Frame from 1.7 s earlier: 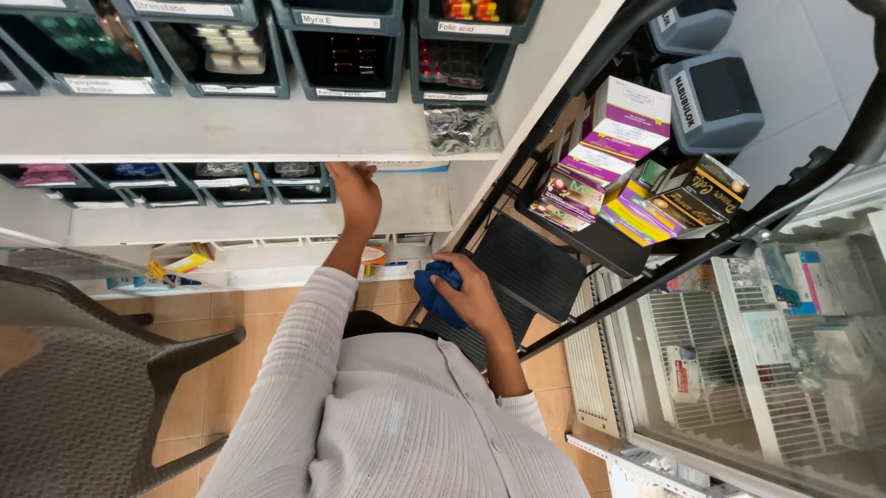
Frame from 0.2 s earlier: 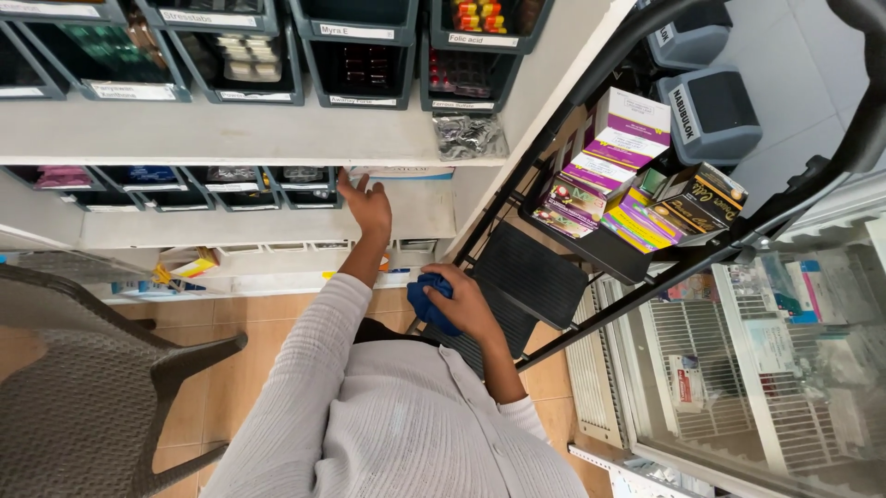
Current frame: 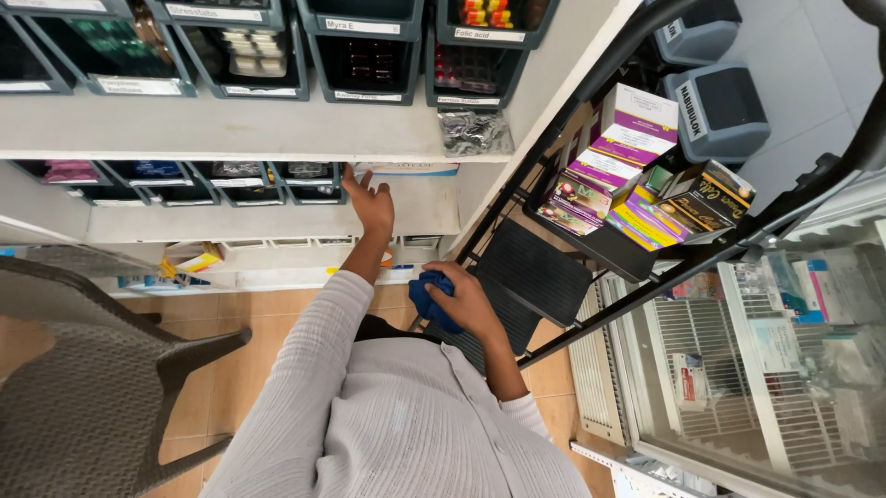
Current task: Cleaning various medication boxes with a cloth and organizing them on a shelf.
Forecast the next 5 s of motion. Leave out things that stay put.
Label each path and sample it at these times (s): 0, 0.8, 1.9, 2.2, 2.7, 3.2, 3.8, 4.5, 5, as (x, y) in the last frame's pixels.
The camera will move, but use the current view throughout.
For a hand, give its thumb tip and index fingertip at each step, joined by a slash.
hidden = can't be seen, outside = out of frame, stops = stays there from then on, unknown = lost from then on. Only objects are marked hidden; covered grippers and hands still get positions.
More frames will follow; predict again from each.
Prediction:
blue cloth: (433, 299) (430, 298) (427, 294) (430, 294) (445, 285) (501, 275) (534, 245) (420, 246) (455, 263)
purple picture-printed boxes: (576, 206) (576, 206) (576, 206) (576, 206) (576, 206) (576, 206) (567, 185) (427, 175) (435, 173)
left hand: (382, 187)/(349, 165) (381, 174)/(353, 155) (397, 177)/(381, 190) (420, 133)/(412, 122) (414, 113)/(420, 107) (483, 223)/(475, 228) (539, 211)/(542, 178) (412, 210)/(408, 180) (428, 186)/(415, 169)
right hand: (427, 288)/(425, 266) (426, 287)/(426, 266) (425, 283)/(424, 262) (426, 283)/(427, 263) (443, 275)/(445, 255) (513, 258)/(516, 261) (539, 227)/(583, 203) (414, 234)/(441, 188) (458, 246)/(477, 227)

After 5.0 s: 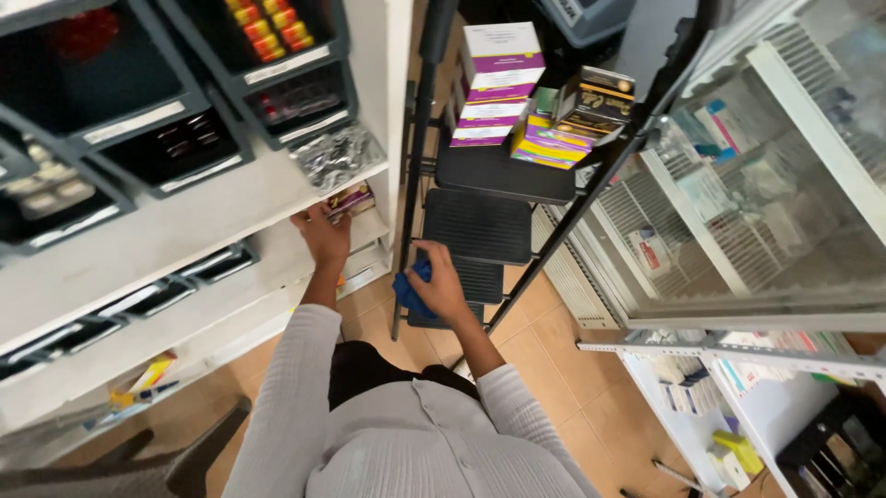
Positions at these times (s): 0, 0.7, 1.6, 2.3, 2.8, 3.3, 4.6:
blue cloth: (413, 288) (557, 174) (386, 311) (354, 334) (367, 329) (392, 318) (507, 326)
black and gold box: (597, 104) (590, 112) (362, 263) (288, 249) (306, 227) (328, 199) (322, 180)
left hand: (347, 213)/(325, 205) (473, 237)/(473, 224) (369, 294)/(324, 251) (303, 271)/(264, 246) (318, 249)/(270, 213) (338, 204)/(311, 203) (489, 153)/(467, 101)
right hand: (407, 270)/(416, 240) (555, 142)/(623, 113) (366, 301)/(383, 258) (333, 323)/(332, 277) (349, 319)/(351, 279) (378, 303)/(378, 276) (510, 295)/(511, 297)

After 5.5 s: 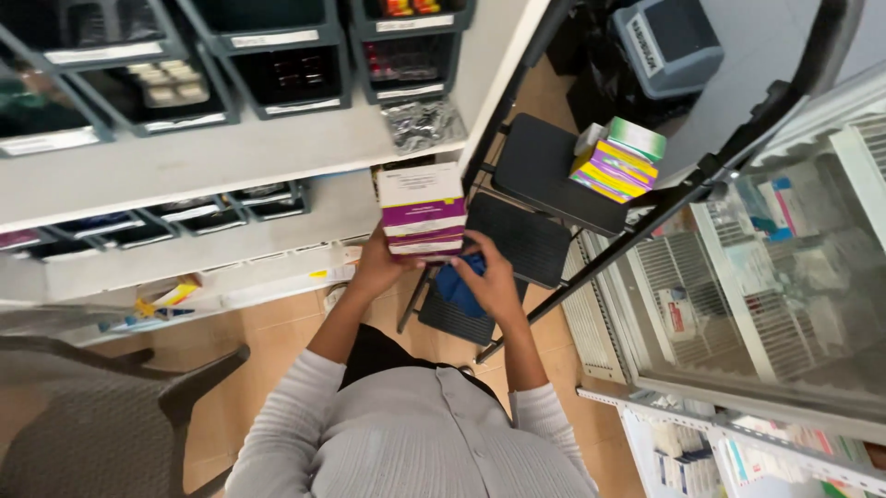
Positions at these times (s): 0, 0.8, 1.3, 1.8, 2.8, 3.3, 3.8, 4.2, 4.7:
blue cloth: (458, 284) (359, 236) (361, 243) (449, 217) (579, 214) (458, 248) (395, 235) (404, 247) (404, 239)
stack of white and purple boxes: (422, 210) (308, 178) (310, 170) stops
yellow and purple box: (613, 172) (613, 172) (613, 172) (613, 172) (584, 165) (429, 207) (372, 167) hidden hidden
left hand: (426, 266)/(403, 215) (335, 201)/(291, 168) (326, 194)/(300, 180) (321, 199)/(290, 187) (381, 193)/(371, 173) (377, 229)/(360, 193) (362, 191)/(329, 151) (344, 148)/(341, 135) (337, 136)/(330, 121)
right hand: (454, 260)/(468, 228) (340, 210)/(355, 170) (342, 222)/(357, 185) (456, 188)/(457, 188) (587, 186)/(614, 167) (443, 226)/(456, 186) (395, 211)/(408, 163) (405, 222)/(415, 190) (401, 217)/(407, 192)

